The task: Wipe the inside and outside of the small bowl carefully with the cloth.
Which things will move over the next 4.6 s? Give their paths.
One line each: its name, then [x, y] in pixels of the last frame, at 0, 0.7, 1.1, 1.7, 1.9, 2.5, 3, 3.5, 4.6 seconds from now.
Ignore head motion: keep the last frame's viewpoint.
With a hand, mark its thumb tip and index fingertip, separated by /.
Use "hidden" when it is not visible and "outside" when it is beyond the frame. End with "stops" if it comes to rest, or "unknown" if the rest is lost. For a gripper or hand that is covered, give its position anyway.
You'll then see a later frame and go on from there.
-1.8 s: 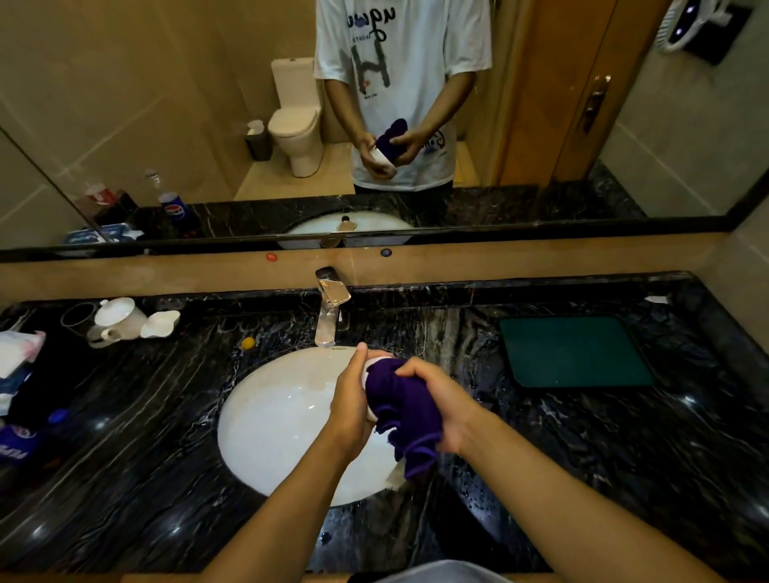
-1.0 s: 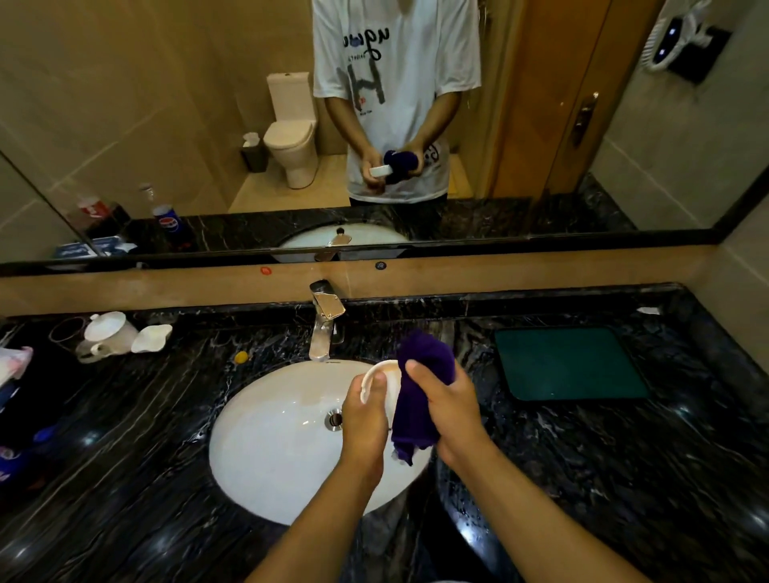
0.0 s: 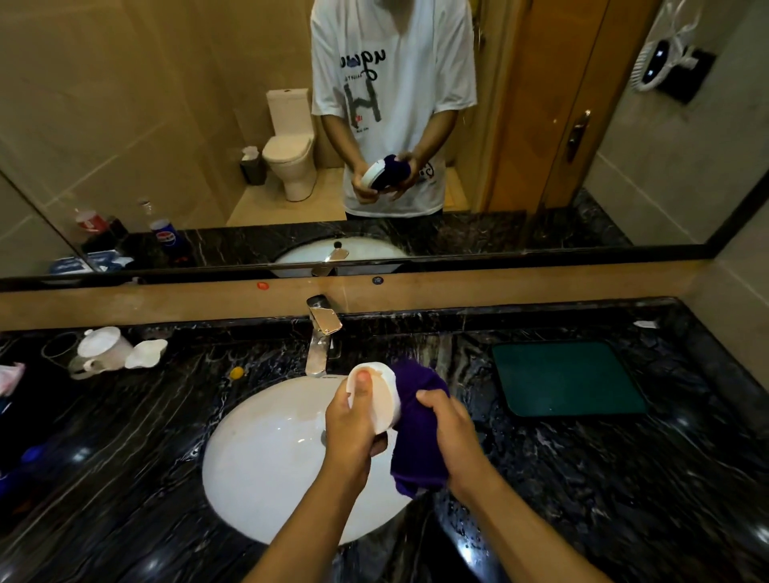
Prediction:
small white bowl: [374, 397] [371, 396] [368, 374] [379, 372] [393, 376] [397, 385] [390, 377] [385, 372] [378, 369]
purple cloth: [419, 427] [402, 404] [405, 380] [413, 383] [429, 384] [430, 392] [422, 386] [416, 379] [411, 373]
left hand: [360, 371]/[367, 375] [358, 376]/[369, 384] [347, 361]/[368, 369] [360, 359]/[373, 374] [380, 359]/[385, 374] [386, 368]/[392, 390] [375, 369]/[386, 382] [372, 367]/[393, 389] [369, 356]/[375, 385]
right hand: [416, 395]/[404, 399] [387, 395]/[390, 377] [387, 374]/[389, 360] [398, 373]/[402, 357] [413, 374]/[416, 360] [415, 383]/[416, 367] [408, 378]/[413, 359] [399, 376]/[410, 351] [392, 368]/[395, 351]

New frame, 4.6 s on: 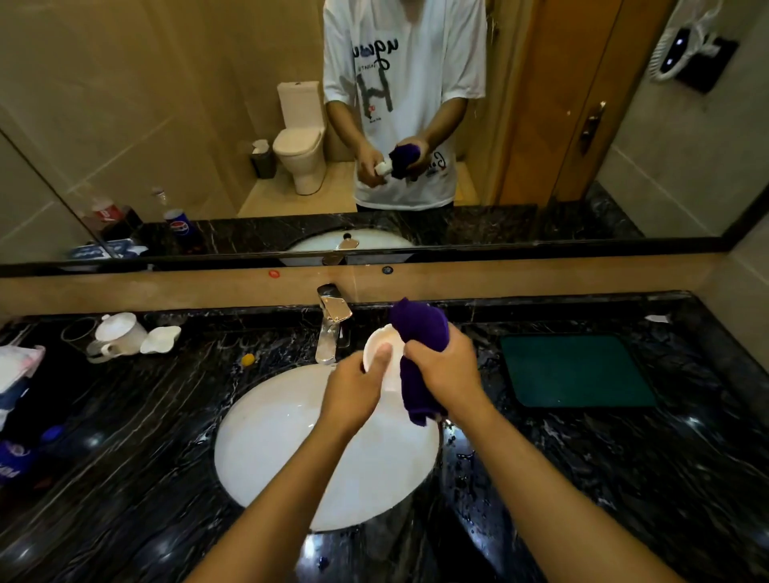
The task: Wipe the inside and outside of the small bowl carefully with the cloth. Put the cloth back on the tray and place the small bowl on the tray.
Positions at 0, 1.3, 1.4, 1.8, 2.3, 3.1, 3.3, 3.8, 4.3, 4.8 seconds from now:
small white bowl: [388, 355] [385, 346] [387, 348] [388, 354] [371, 368] [369, 380] [371, 386] [367, 409] [423, 399] [511, 379]
purple cloth: [421, 357] [415, 354] [415, 351] [420, 357] [435, 359] [403, 413] [396, 424] [381, 411] [461, 404] [605, 362]
left hand: [380, 341]/[385, 370] [374, 342]/[395, 362] [384, 353]/[408, 373] [378, 333]/[393, 348] [357, 359]/[372, 365] [377, 353]/[392, 358] [368, 352]/[384, 366] [369, 368]/[391, 388] [424, 382]/[432, 384] [515, 382]/[510, 371]
right hand: [402, 352]/[406, 336] [395, 349]/[410, 328] [395, 350]/[414, 329] [403, 350]/[409, 331] [424, 335]/[433, 329] [379, 378]/[380, 385] [368, 399]/[365, 394] [362, 397]/[364, 385] [449, 390]/[459, 380] [598, 354]/[617, 346]

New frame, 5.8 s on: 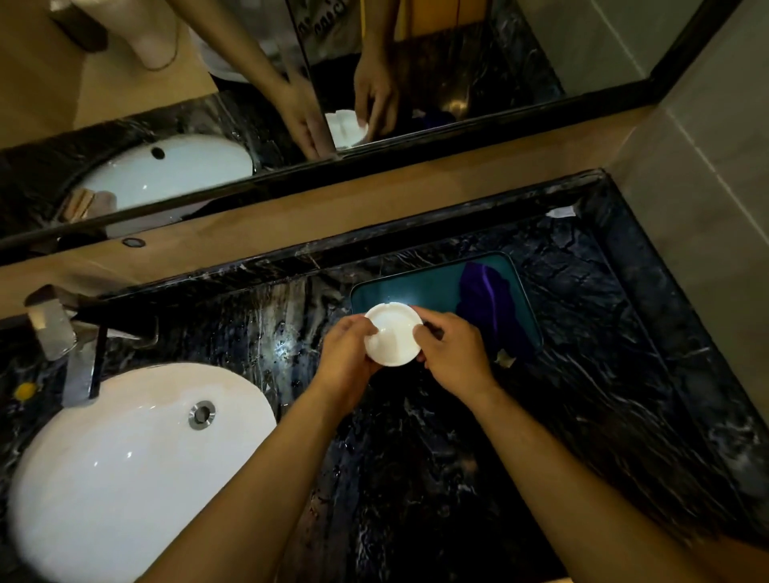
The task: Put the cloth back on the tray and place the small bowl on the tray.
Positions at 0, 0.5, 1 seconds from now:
right hand: [420, 326]/[408, 305] [425, 319]/[416, 302] [423, 321]/[430, 306]

